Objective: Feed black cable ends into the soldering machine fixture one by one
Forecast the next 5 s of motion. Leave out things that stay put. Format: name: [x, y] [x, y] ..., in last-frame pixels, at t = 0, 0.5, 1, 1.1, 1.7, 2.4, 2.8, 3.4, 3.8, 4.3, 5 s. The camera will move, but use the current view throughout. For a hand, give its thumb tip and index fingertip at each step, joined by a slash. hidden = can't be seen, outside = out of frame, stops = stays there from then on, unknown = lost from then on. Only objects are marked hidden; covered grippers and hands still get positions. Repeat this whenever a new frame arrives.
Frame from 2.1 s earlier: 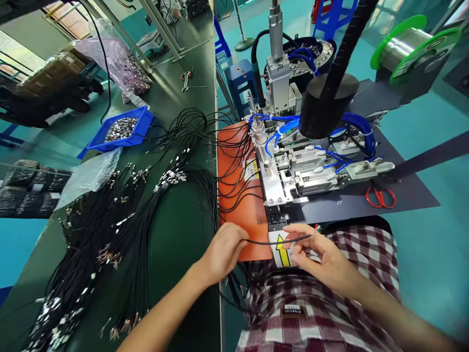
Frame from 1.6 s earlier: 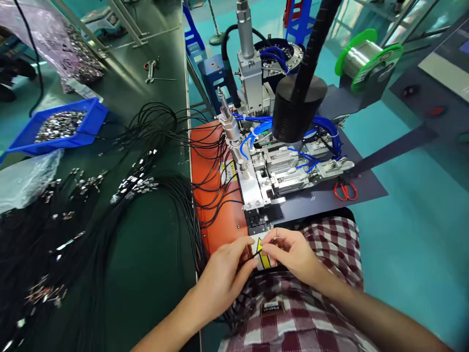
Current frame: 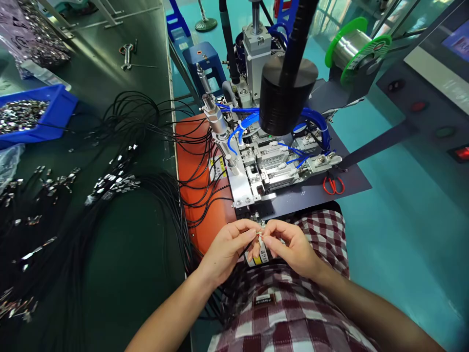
right hand: [262, 236]/[266, 243] [264, 234]/[266, 242] [266, 230]/[265, 232] [264, 227]/[265, 230] [261, 232]/[265, 236] [260, 237]/[264, 241] [261, 232]/[263, 234] stops

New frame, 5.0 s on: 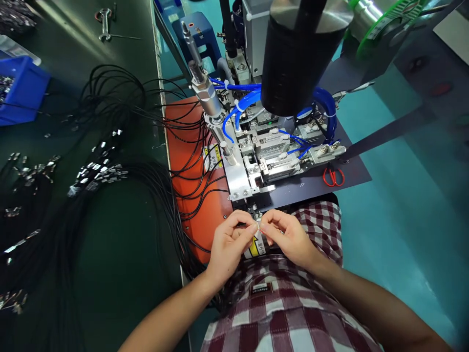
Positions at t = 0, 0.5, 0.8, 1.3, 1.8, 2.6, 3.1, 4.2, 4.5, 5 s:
black cable with stripped end: [256, 227] [248, 212] [251, 209] stops
left hand: [257, 227]/[255, 229] [242, 215]/[249, 212] [241, 219]/[251, 210] stops
right hand: [257, 223]/[263, 231] [255, 204]/[260, 211] [254, 204]/[259, 210] [256, 203]/[260, 209] [257, 203]/[260, 209] [260, 205]/[260, 210] stops

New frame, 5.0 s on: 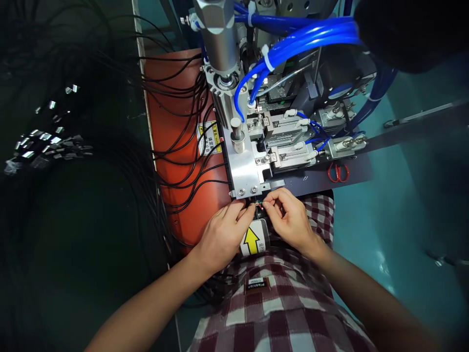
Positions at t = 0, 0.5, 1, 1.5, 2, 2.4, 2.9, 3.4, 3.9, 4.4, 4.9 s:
right hand: [267, 202]/[267, 204] [268, 202]/[266, 206] [267, 201]/[266, 205] [266, 201]/[264, 205] [266, 201]/[264, 205] [266, 200]/[265, 205] [267, 200]/[265, 205] [266, 200]/[265, 205] [264, 199]/[263, 204] [266, 198]/[264, 204] [258, 198]/[260, 204]

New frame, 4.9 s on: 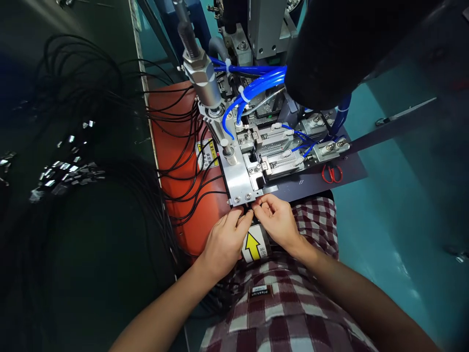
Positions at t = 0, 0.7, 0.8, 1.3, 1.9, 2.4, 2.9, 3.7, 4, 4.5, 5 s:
black cable with stripped end: [251, 211] [250, 213] [250, 213] [252, 210] [252, 211] [230, 220] [229, 219] hidden hidden hidden hidden
black cable with stripped end: hidden hidden hidden hidden hidden hidden hidden hidden [233, 284] [214, 262] [234, 259]
bundle of black cables with metal plugs: [141, 179] [141, 179] [141, 179] [141, 179] [141, 179] [141, 179] [141, 179] [141, 179] [141, 179] [131, 188] [127, 194]
left hand: [243, 223]/[252, 211] [239, 226]/[249, 213] [237, 226]/[247, 215] [243, 228]/[250, 213] [238, 228]/[249, 213] [229, 244]/[222, 220] [230, 244]/[220, 219] [199, 285]/[206, 281] [206, 287]/[223, 276] [169, 234]/[189, 216] [212, 261]/[228, 242]
right hand: [255, 205]/[258, 210] [259, 213]/[260, 218] [259, 214]/[260, 220] [264, 202]/[262, 212] [259, 202]/[260, 210] [258, 203]/[262, 211] [285, 197]/[276, 204] [300, 217]/[297, 226] [270, 245]/[261, 250] [251, 264]/[249, 270] [267, 266]/[249, 261]

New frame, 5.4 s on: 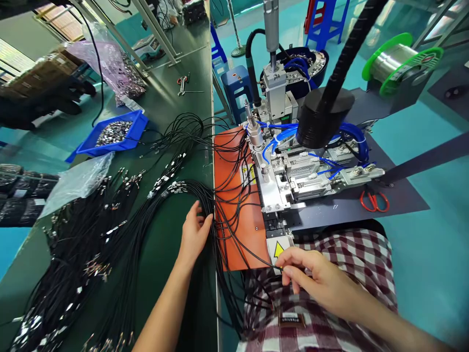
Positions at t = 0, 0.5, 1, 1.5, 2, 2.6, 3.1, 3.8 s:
black cable with stripped end: [251, 252] [274, 250] [280, 237] [280, 239] [280, 239] [278, 235] stops
left hand: [213, 214]/[201, 200] [269, 258]/[278, 253] [282, 239]/[285, 231] [281, 240]/[284, 226] [280, 236]/[278, 236] [281, 231]/[279, 236] [281, 233]/[279, 238] [282, 235]/[280, 241]
right hand: [285, 266]/[278, 272] [288, 241]/[283, 246] [296, 226]/[292, 236] [286, 234]/[287, 239] [283, 240]/[285, 245] [284, 234]/[285, 238] [283, 231]/[285, 239] [288, 228]/[285, 234]

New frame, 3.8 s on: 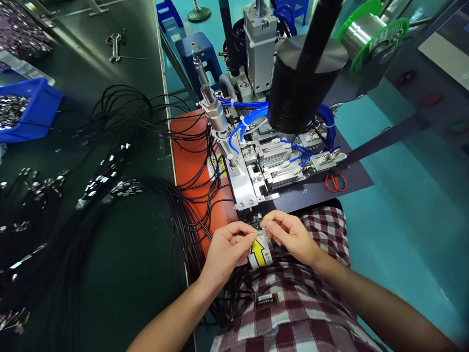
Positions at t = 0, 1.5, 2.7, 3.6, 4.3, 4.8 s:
black cable with stripped end: [257, 232] [256, 217] stops
left hand: [257, 232]/[256, 237] [244, 227]/[256, 217] [249, 227]/[255, 217] [247, 226]/[255, 218] stops
right hand: [264, 223]/[261, 228] [262, 213]/[263, 218] [261, 211]/[264, 217] [265, 215]/[266, 221] [264, 214]/[266, 218] [260, 211]/[260, 215]

